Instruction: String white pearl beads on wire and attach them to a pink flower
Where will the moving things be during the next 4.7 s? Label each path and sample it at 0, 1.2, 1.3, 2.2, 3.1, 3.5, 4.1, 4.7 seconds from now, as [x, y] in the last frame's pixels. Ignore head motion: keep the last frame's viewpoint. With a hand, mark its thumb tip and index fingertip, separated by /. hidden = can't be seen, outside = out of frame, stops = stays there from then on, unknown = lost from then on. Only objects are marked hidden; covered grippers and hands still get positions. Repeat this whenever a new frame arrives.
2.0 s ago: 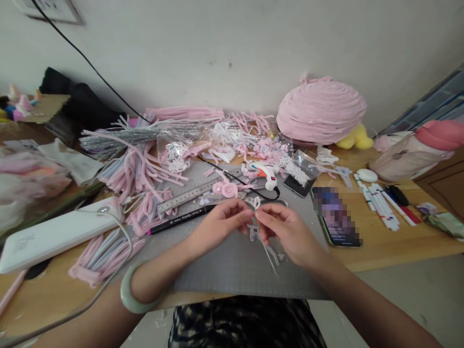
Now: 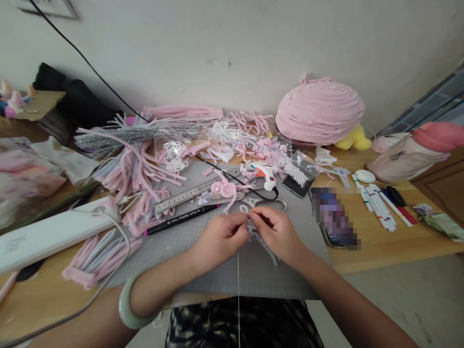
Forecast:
thin wire with white pearl bead loop: [246, 211] [247, 216] [246, 215] [244, 216] [243, 214] [247, 215] [239, 209] [253, 228]
left hand: [245, 229]/[238, 238] [248, 215]/[243, 217] [247, 214]/[246, 216] [245, 204]/[245, 216] [244, 203]/[239, 217] [252, 212]/[246, 228] [242, 209]/[239, 220] [254, 223]/[246, 238]
right hand: [250, 216]/[244, 221] [253, 215]/[258, 228] [253, 216]/[259, 229] [249, 220]/[255, 230] [249, 222]/[240, 221] [255, 216]/[248, 218] [264, 220]/[254, 217] [261, 224]/[261, 237]

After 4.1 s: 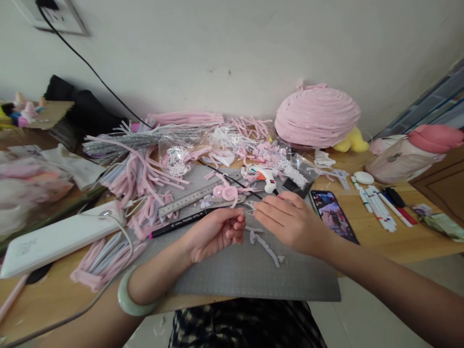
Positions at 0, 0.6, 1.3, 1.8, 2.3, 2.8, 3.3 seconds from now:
thin wire with white pearl bead loop: [241, 211] [255, 230] [253, 230] [259, 237] [214, 188] [198, 180] [199, 179]
white and orange hot glue gun: [265, 175] [265, 175] [265, 175] [265, 175] [265, 175] [265, 175] [271, 154]
left hand: [243, 211]/[241, 222] [255, 224]/[248, 239] [258, 228]/[250, 243] [259, 246]/[256, 260] [214, 182]/[216, 190] [200, 176]/[201, 181] [202, 177]/[204, 185]
right hand: [265, 221]/[255, 219] [262, 225]/[262, 238] [266, 229]/[260, 236] [263, 247]/[270, 246] [281, 208]/[278, 211] [269, 191]/[279, 199] [272, 168]/[275, 174]

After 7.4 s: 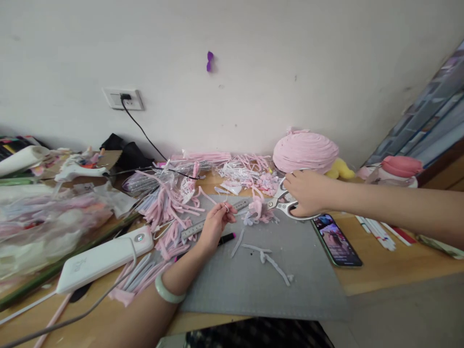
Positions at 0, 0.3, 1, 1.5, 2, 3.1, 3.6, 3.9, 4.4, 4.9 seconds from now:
thin wire with white pearl bead loop: [227, 207] [231, 208] [228, 204] [228, 206] [231, 211] [220, 205] [222, 202] [225, 190] [238, 185] [239, 186]
silver scissors: [278, 204] [277, 199] [262, 216] [262, 217] [263, 220] [270, 222] [274, 220] [272, 215] [264, 209] [260, 210]
left hand: [231, 208]/[231, 209] [234, 210]/[237, 216] [229, 204]/[231, 210] [230, 208]/[232, 215] [233, 213]/[234, 219] [222, 205]/[221, 212] [223, 202]/[226, 203] [225, 189]/[223, 189] [242, 189]/[239, 189] [241, 190]/[239, 190]
right hand: [289, 207]/[290, 190] [287, 205]/[289, 186] [275, 221]/[271, 198] [277, 222]/[270, 200] [278, 223]/[273, 202] [280, 239]/[281, 223] [278, 232]/[270, 244] [277, 225]/[265, 239] [267, 221]/[262, 234] [259, 222]/[267, 233]

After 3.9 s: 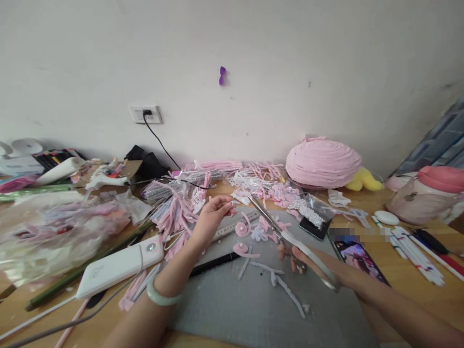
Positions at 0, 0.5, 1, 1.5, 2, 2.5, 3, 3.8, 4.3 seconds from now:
thin wire with white pearl bead loop: [233, 203] [247, 199] [247, 200] [238, 201] [238, 208] [237, 211] [234, 207] [254, 222] [254, 224]
silver scissors: [283, 233] [276, 225] [272, 225] [263, 222] [261, 229] [263, 225] [271, 225] [286, 225] [286, 225]
left hand: [233, 203]/[231, 202] [250, 204]/[247, 203] [250, 205]/[248, 203] [241, 204]/[239, 205] [241, 212]/[240, 211] [241, 213]/[239, 213] [236, 207]/[234, 206] [258, 224]/[254, 224] [255, 228]/[254, 229]
right hand: [288, 246]/[275, 259] [276, 242]/[271, 253] [269, 240]/[277, 252] [260, 238]/[269, 245] [255, 240]/[261, 253] [258, 234]/[270, 245] unknown

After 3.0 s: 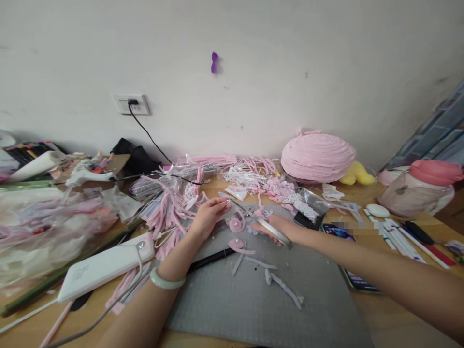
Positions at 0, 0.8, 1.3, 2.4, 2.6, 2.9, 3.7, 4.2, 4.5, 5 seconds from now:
thin wire with white pearl bead loop: [228, 202] [249, 217] [249, 219] [251, 221] [254, 221] [255, 222] [248, 218] stops
silver scissors: [266, 221] [281, 221] stops
left hand: [230, 202]/[228, 201] [252, 219]/[249, 219] [250, 223]/[248, 224] [254, 231]/[253, 227] [256, 231]/[256, 225] [256, 231]/[257, 225] [254, 230]/[253, 230] stops

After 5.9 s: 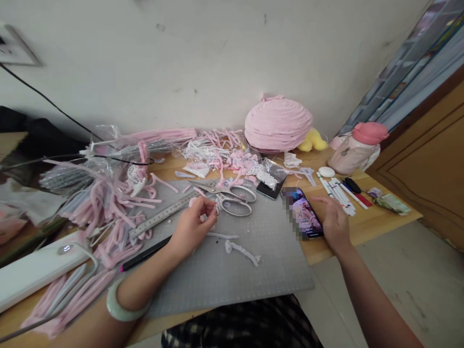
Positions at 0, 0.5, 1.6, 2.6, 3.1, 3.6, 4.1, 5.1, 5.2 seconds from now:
thin wire with white pearl bead loop: [212, 204] [221, 208] [220, 211] [222, 212] [221, 213] [222, 212] [221, 208] [222, 213] [223, 214]
left hand: [217, 212]/[215, 209] [221, 214]/[220, 208] [219, 217]/[217, 228] [219, 218]/[220, 218] [217, 219]/[214, 225] [220, 217]/[217, 227] [222, 209]/[221, 216] [225, 214]/[223, 221] [226, 214]/[223, 222]
right hand: [325, 203]/[311, 202] [224, 214]/[221, 212] [222, 217]/[223, 219] [222, 216]/[223, 222] [223, 215]/[218, 219] [224, 213]/[216, 215] [226, 209]/[217, 211] [228, 213]/[218, 218] [228, 213]/[218, 218]

